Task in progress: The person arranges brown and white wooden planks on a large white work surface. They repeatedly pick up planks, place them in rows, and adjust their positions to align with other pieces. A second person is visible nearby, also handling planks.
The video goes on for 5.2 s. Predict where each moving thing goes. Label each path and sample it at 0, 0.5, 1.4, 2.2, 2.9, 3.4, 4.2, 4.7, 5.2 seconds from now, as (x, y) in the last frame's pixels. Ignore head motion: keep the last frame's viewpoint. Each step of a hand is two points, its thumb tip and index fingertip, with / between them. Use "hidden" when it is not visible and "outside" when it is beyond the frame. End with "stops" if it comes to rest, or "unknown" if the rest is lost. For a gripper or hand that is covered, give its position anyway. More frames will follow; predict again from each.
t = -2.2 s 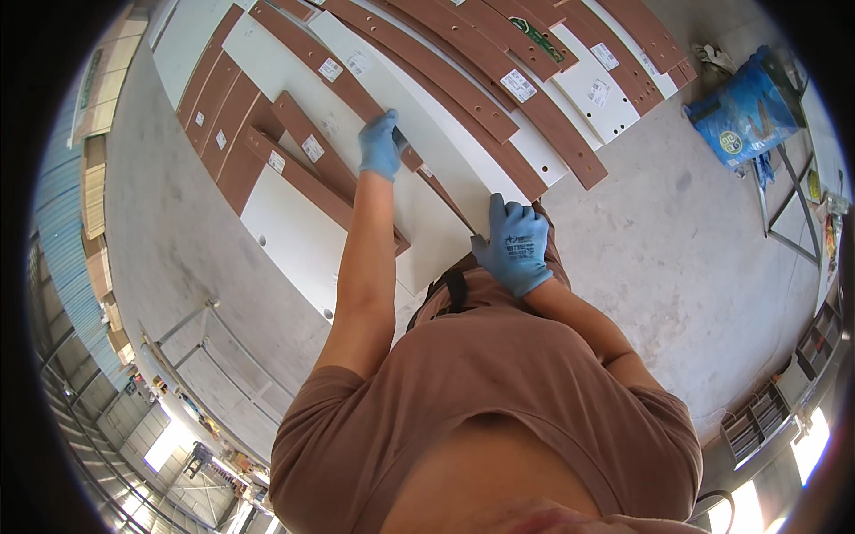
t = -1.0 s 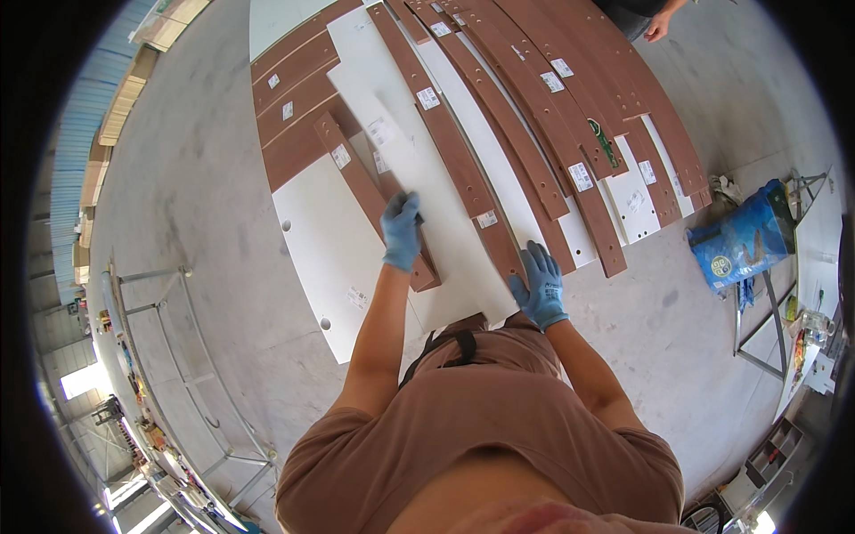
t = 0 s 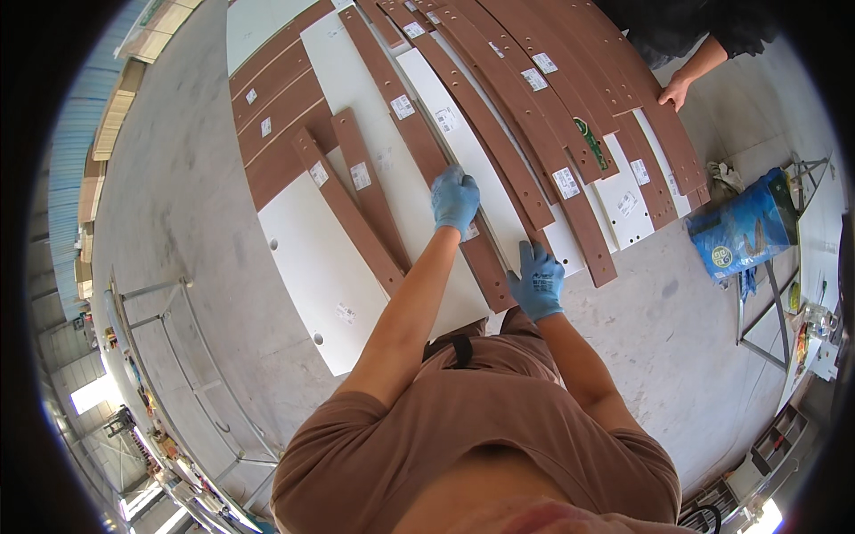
narrow white plank: (470, 163) (465, 156) (483, 189) (487, 185) (472, 163) stops
long brown drilled plank: (533, 127) (533, 127) (533, 127) (533, 127) (536, 125) (537, 127) (534, 123) (432, 141) (412, 170)
left hand: (468, 180)/(458, 178) (456, 182)/(426, 159) (488, 193)/(470, 158) (498, 211)/(480, 176) (456, 195)/(423, 177) (458, 197)/(430, 175) (461, 196)/(431, 175) (454, 184)/(440, 176) (432, 197)/(428, 185)
right hand: (512, 275)/(525, 247) (504, 265)/(516, 237) (528, 285)/(525, 303) (521, 284)/(519, 303) (568, 222)/(593, 199) (568, 222)/(592, 197) (571, 217)/(591, 192) (488, 270)/(508, 236) (455, 282)/(469, 255)

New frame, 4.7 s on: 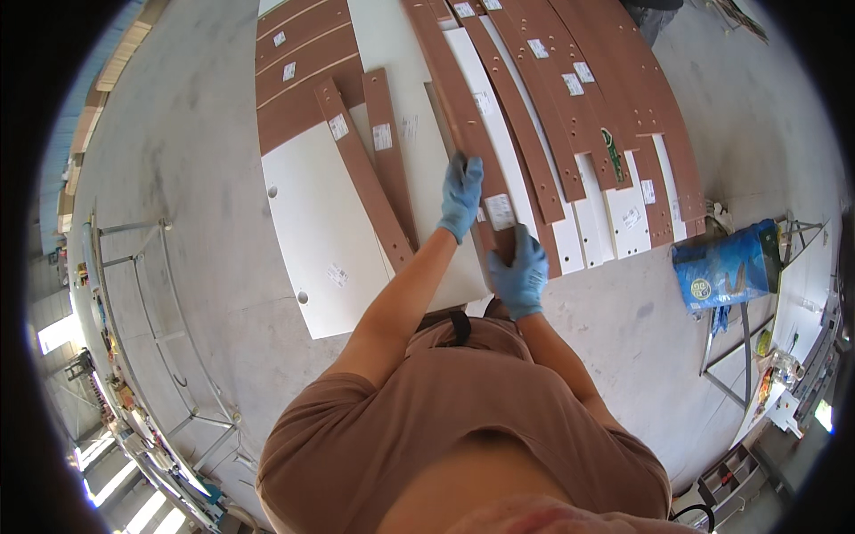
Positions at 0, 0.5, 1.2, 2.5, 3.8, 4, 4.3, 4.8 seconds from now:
long brown drilled plank: (465, 117) (436, 141) (439, 142) (435, 130) (433, 130) (432, 130) (431, 131) (432, 123)
left hand: (477, 164)/(461, 153) (448, 173)/(445, 160) (450, 174)/(425, 155) (448, 166)/(424, 151) (451, 170)/(426, 159) (453, 172)/(428, 159) (451, 170)/(422, 159) (411, 194)/(357, 179)
right hand: (494, 253)/(520, 224) (456, 260)/(477, 235) (469, 271)/(489, 252) (478, 288)/(469, 298) (479, 291)/(466, 302) (478, 292)/(466, 302) (481, 293)/(472, 302) (488, 297)/(485, 306)

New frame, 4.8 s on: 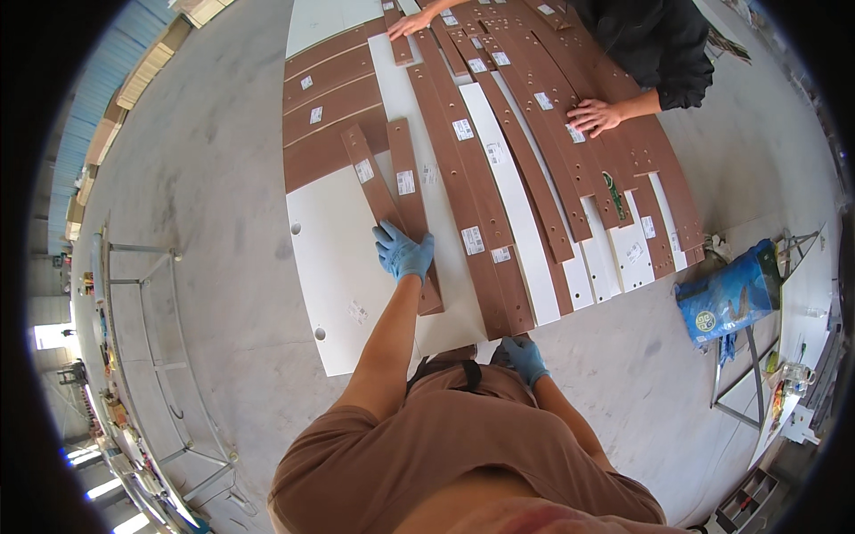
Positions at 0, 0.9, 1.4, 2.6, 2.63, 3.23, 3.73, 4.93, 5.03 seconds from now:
short brown plank with holes: (383, 211) (389, 207) (434, 140) (508, 125) (512, 125) (612, 265) (610, 271) (605, 256) (601, 257)
short plain brown plank: (412, 211) (407, 201) (450, 136) (522, 129) (525, 130) (613, 285) (608, 288) (603, 287) (595, 288)
left hand: (430, 238)/(379, 223) (427, 232)/(380, 217) (472, 170)/(421, 149) (532, 154)/(494, 127) (534, 155)/(497, 127) (577, 305)/(596, 264) (570, 306)/(593, 269) (554, 244)/(547, 218) (547, 230)/(532, 205)
right hand: (503, 337)/(500, 346) (504, 340)/(502, 349) (516, 336)/(514, 345) (592, 311)/(586, 316) (593, 309)/(587, 314) (631, 283)/(615, 284) (632, 307)/(620, 309) (625, 279)/(636, 261) (616, 273)/(626, 252)

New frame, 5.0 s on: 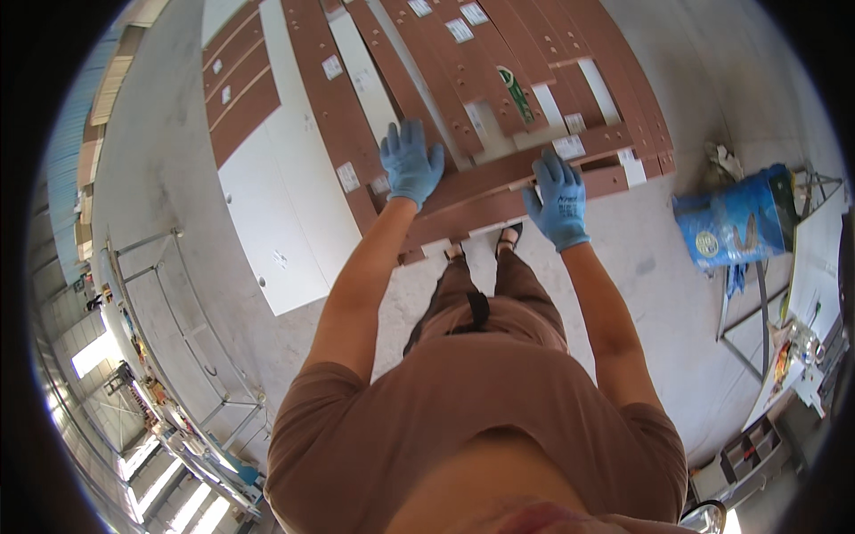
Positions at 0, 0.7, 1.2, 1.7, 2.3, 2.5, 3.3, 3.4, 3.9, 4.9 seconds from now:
left hand: (438, 148)/(416, 123) (448, 140)/(427, 115) (406, 192)/(389, 171) (442, 234)/(413, 182) (429, 251)/(422, 202) (430, 256)/(423, 204) (435, 253)/(414, 198) (434, 254)/(416, 198) (430, 252)/(417, 197) (434, 247)/(389, 218)
right hand: (528, 190)/(537, 163) (503, 183)/(508, 154) (505, 181)/(505, 152) (519, 203)/(511, 154) (525, 221)/(507, 169) (526, 222)/(507, 172) (543, 217)/(515, 170) (543, 216)/(515, 170) (544, 213)/(514, 166) (542, 215)/(519, 174)

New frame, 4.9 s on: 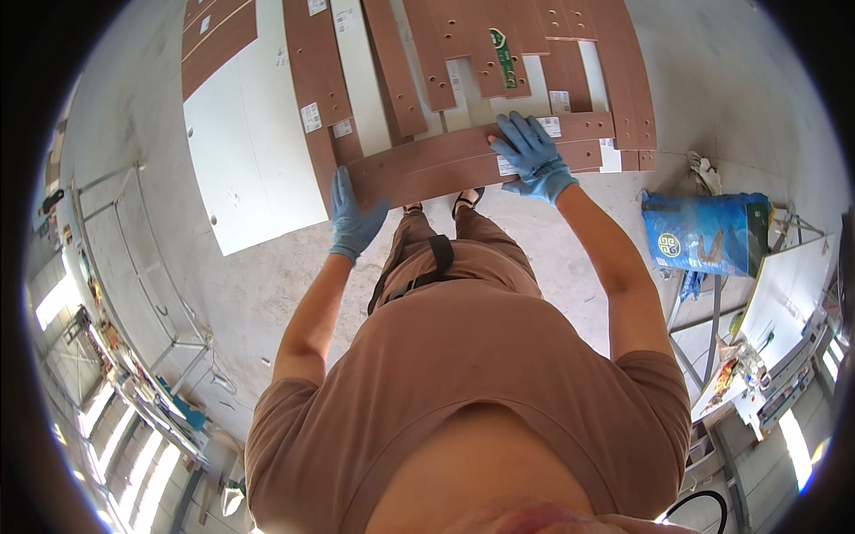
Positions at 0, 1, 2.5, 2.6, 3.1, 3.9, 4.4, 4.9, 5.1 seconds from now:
short brown plank with holes: (470, 143) (460, 147) (469, 156) (468, 156) (472, 157) (470, 155) (471, 154) (465, 157) (465, 161)
short plain brown plank: (468, 172) (462, 176) (469, 188) (469, 189) (472, 190) (472, 186) (473, 184) (471, 187) (472, 193)
left hand: (389, 199)/(347, 164) (385, 139)/(348, 125) (386, 135)/(358, 129) (386, 132)/(359, 128) (383, 124)/(355, 121) (384, 117)/(352, 112) (390, 117)/(338, 99) (384, 116)/(331, 97) (351, 150)/(316, 141)
right hand: (506, 183)/(490, 138) (492, 184)/(461, 138) (493, 194)/(465, 155) (493, 195)/(465, 155) (496, 199)/(467, 159) stops

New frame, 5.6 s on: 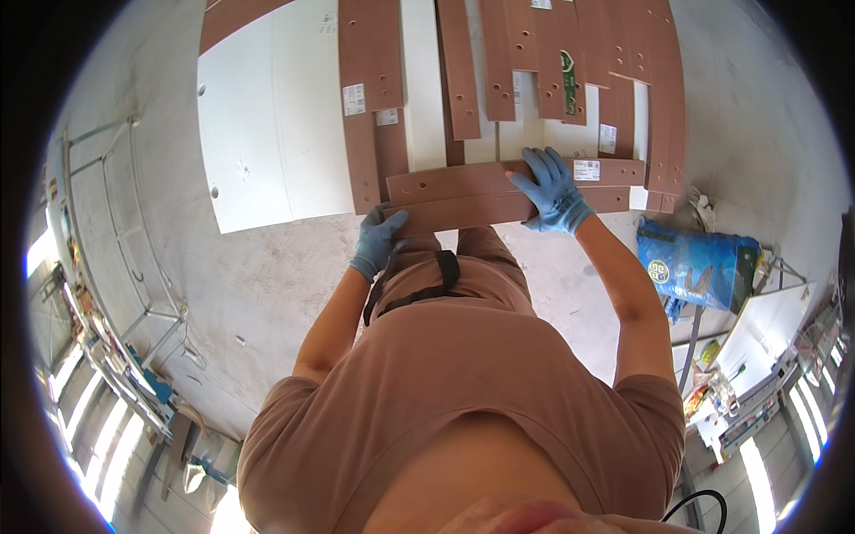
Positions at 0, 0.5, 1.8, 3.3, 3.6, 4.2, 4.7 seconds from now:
narrow white plank: (419, 47) (419, 47) (419, 47) (419, 47) (420, 27) (409, 20) (380, 46)
short brown plank with holes: (508, 176) (517, 172) (570, 185) (630, 118) stops
short plain brown plank: (501, 207) (504, 205) (444, 230) (276, 93) (282, 88) (268, 95) (268, 95)
left hand: (401, 212)/(397, 204) (396, 208)/(395, 197) (313, 226)/(320, 214) (285, 178)/(290, 175) (300, 180)/(292, 176) (327, 159)/(332, 150) (391, 107)/(403, 98)
right hand: (527, 218)/(508, 174) (524, 184)/(520, 157) (594, 180)/(588, 174) (437, 155)/(447, 124) (411, 171)/(431, 124) (411, 157)/(449, 113) (409, 140)/(425, 115)

